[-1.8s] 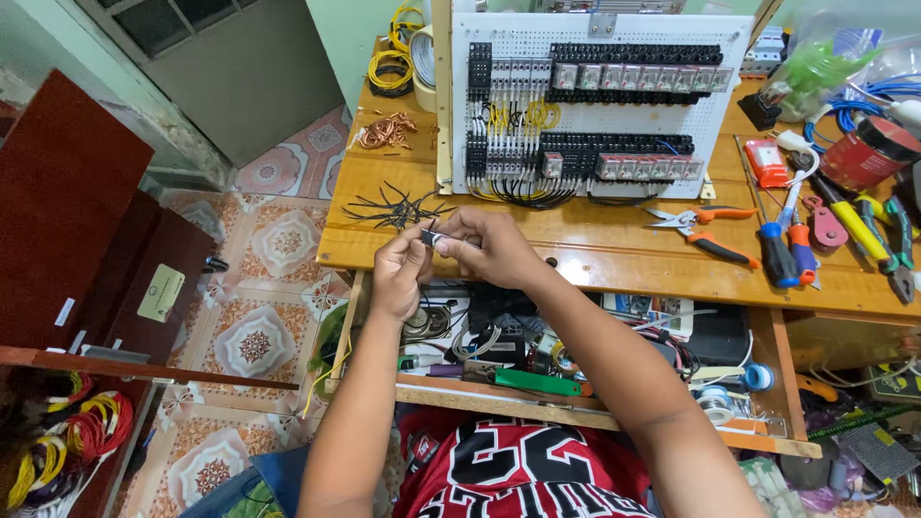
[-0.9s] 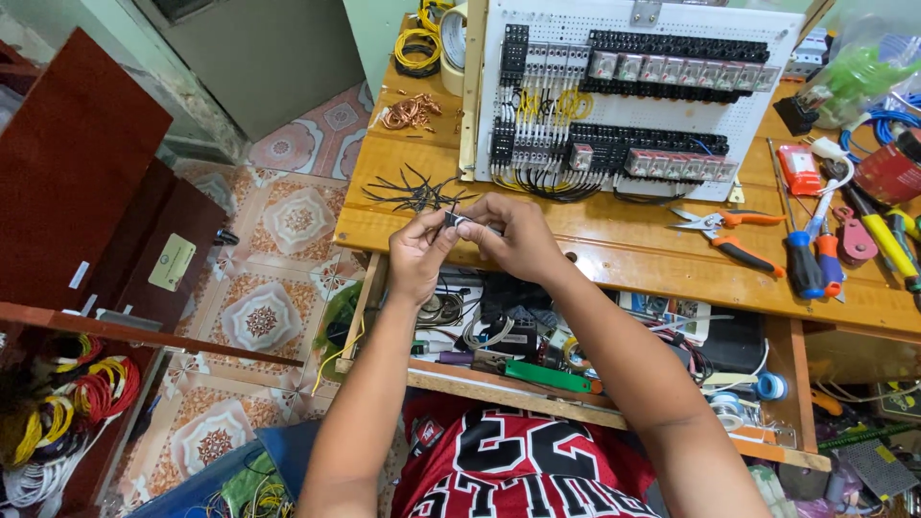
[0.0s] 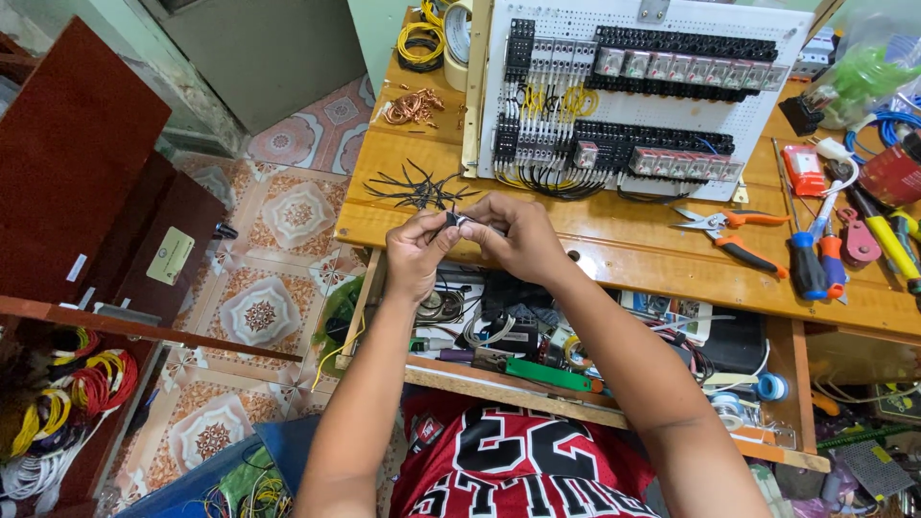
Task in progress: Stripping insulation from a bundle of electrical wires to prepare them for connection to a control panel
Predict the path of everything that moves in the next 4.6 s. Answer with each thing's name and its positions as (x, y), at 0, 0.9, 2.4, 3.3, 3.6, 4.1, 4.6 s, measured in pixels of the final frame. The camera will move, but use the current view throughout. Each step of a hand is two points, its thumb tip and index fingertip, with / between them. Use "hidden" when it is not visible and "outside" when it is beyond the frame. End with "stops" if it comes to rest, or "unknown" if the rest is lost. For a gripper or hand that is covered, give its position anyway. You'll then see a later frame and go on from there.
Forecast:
silver-white utility knife: (471, 223) (472, 225) (520, 214) (661, 237) stops
short black wire piece: (453, 211) (451, 211) (427, 204) (443, 206) (443, 203) (455, 205) (462, 208)
left hand: (457, 228)/(449, 213) (461, 230)/(449, 206) (427, 206)/(432, 204) (439, 209)/(440, 198) (444, 208)/(448, 200) (452, 212)/(452, 202) (452, 212)/(452, 205)
right hand: (461, 231)/(463, 218) (465, 234)/(463, 220) (514, 228)/(518, 213) (566, 220)/(565, 204) (468, 209)/(465, 192) (464, 199)/(461, 191) (472, 194)/(468, 202)

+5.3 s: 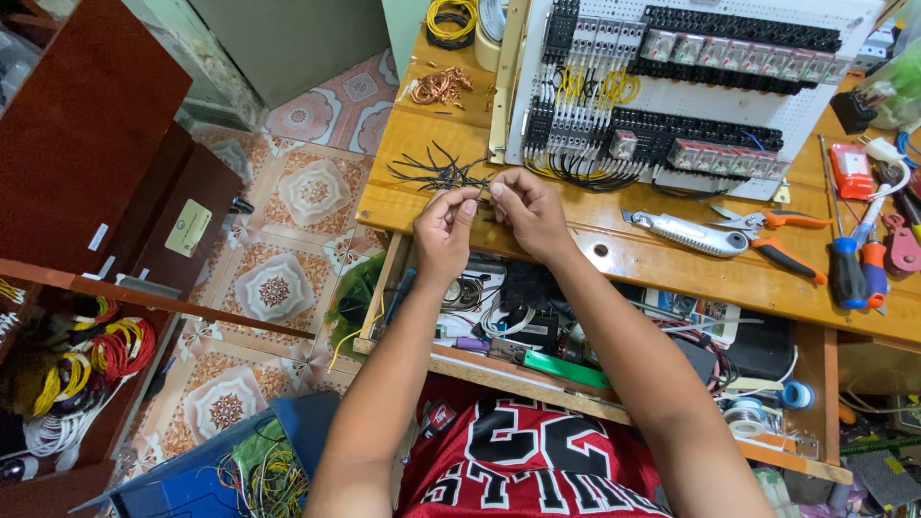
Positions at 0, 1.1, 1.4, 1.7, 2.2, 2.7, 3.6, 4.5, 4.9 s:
silver-white utility knife: (688, 233) (688, 233) (688, 233) (688, 233) (688, 233) (688, 233) (657, 227) (534, 231) (499, 218)
right hand: (494, 185)/(489, 187) (487, 190)/(483, 181) (486, 190)/(477, 184) (483, 191)/(474, 185) (484, 195)/(481, 188) (480, 198)/(476, 189) (649, 222)/(656, 209) (525, 242)/(524, 213) (498, 228)/(490, 201)

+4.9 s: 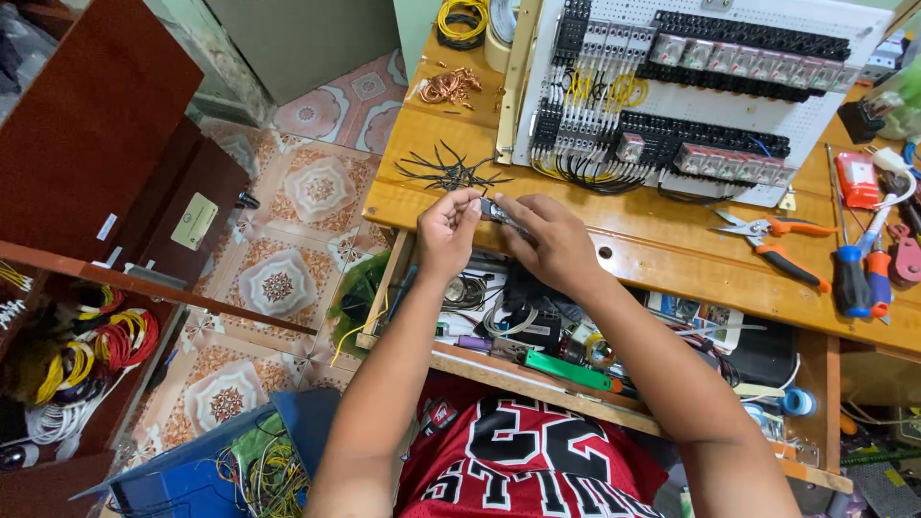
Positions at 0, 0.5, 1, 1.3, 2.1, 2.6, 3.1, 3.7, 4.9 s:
silver-white utility knife: (507, 219) (504, 214) (498, 210) (495, 209) (511, 205) (510, 208) (511, 208) (518, 193) (511, 211)
short black wire piece: (481, 196) (478, 201) (474, 195) (474, 194) (482, 192) (480, 194) (477, 200) (494, 215) (473, 260)
left hand: (476, 203)/(480, 192) (475, 204)/(478, 193) (465, 201)/(469, 190) (466, 203)/(470, 191) (476, 204)/(479, 185) (477, 207)/(481, 183) (480, 210)/(479, 189) (496, 215)/(498, 196) (476, 206)/(481, 184)
right hand: (505, 228)/(498, 202) (505, 227)/(499, 201) (498, 224)/(492, 200) (498, 223)/(491, 198) (506, 215)/(502, 185) (505, 217)/(498, 187) (502, 216)/(499, 184) (511, 201)/(507, 169) (499, 216)/(497, 189)

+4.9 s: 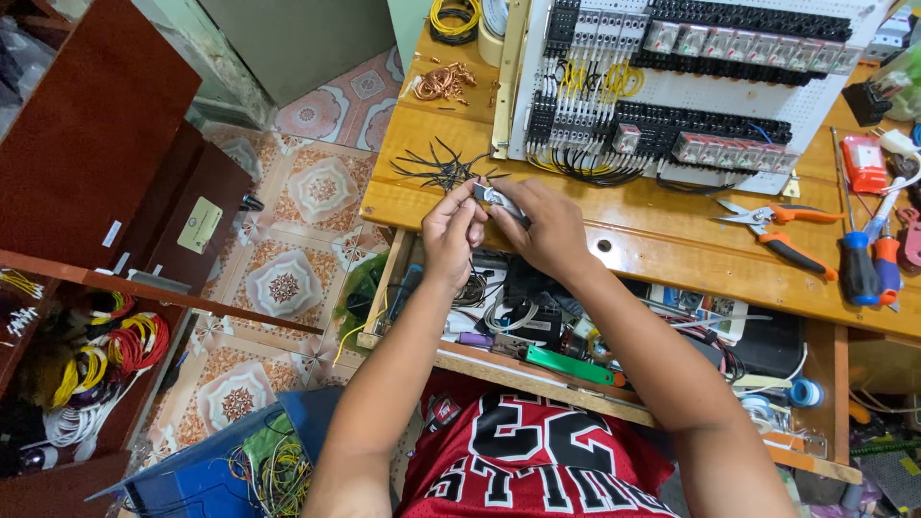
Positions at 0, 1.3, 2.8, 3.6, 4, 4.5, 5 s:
silver-white utility knife: (505, 206) (498, 198) (493, 196) (512, 180) (489, 200) (489, 199) (496, 196)
short black wire piece: (471, 256) (467, 251) (454, 244) stops
left hand: (471, 202)/(476, 179) (462, 203)/(460, 178) stops
right hand: (494, 211)/(491, 184) (485, 204)/(481, 176) (479, 202)/(475, 173) (496, 183)/(495, 154) (479, 205)/(471, 181) (477, 203)/(471, 178) (478, 200)/(474, 174)

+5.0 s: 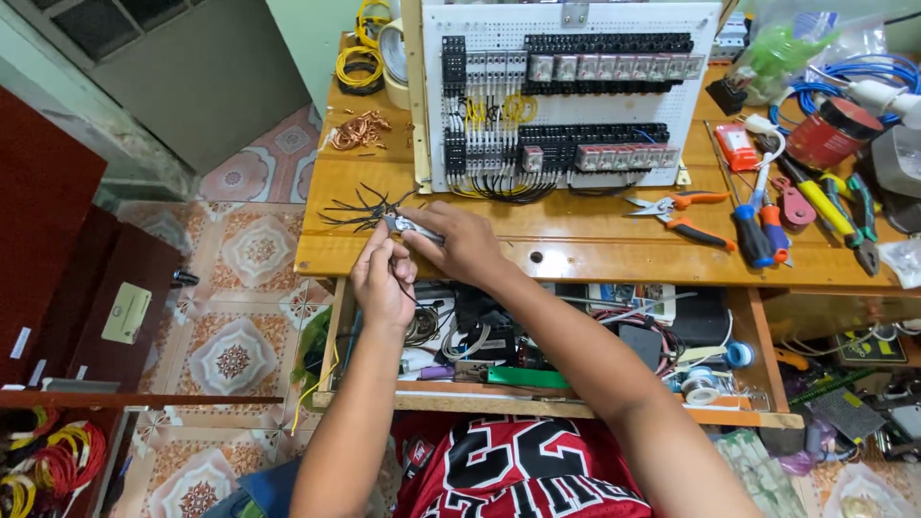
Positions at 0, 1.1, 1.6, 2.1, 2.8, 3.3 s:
silver-white utility knife: (420, 230) (454, 208) (595, 225) (634, 224) (632, 230) (668, 245)
short black wire piece: (400, 281) (387, 267) (410, 245) (497, 212) (534, 200) (560, 219)
left hand: (390, 243)/(384, 219) (372, 235)/(367, 213) (399, 231)/(405, 222) (493, 215)/(498, 197) (528, 207)/(534, 188) (544, 229)/(557, 216)
right hand: (407, 236)/(399, 212) (449, 227)/(450, 201) (596, 237)/(589, 214) (632, 238)/(628, 213) (627, 240)/(627, 216) (600, 227)/(600, 195)

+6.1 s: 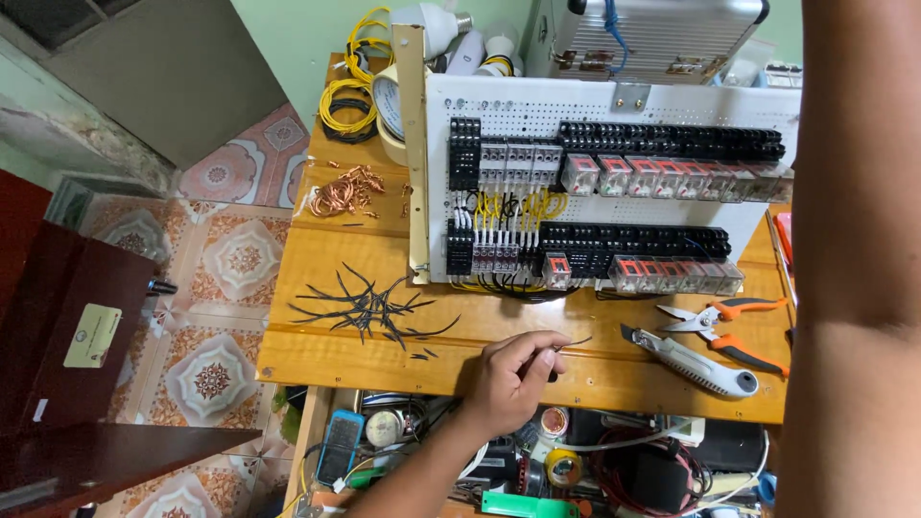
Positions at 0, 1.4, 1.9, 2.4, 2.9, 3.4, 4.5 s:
short black wire piece: (574, 342) (574, 343) (573, 341) (556, 343) (554, 335) (579, 353) (554, 371)
left hand: (551, 352)/(566, 342) (553, 352)/(568, 343) (551, 352)/(566, 342) (539, 355)/(559, 338) (534, 350)/(548, 330) (552, 365)/(575, 351) (567, 351)/(570, 341)
right hand: (744, 19)/outside (725, 110)/(788, 87) unknown

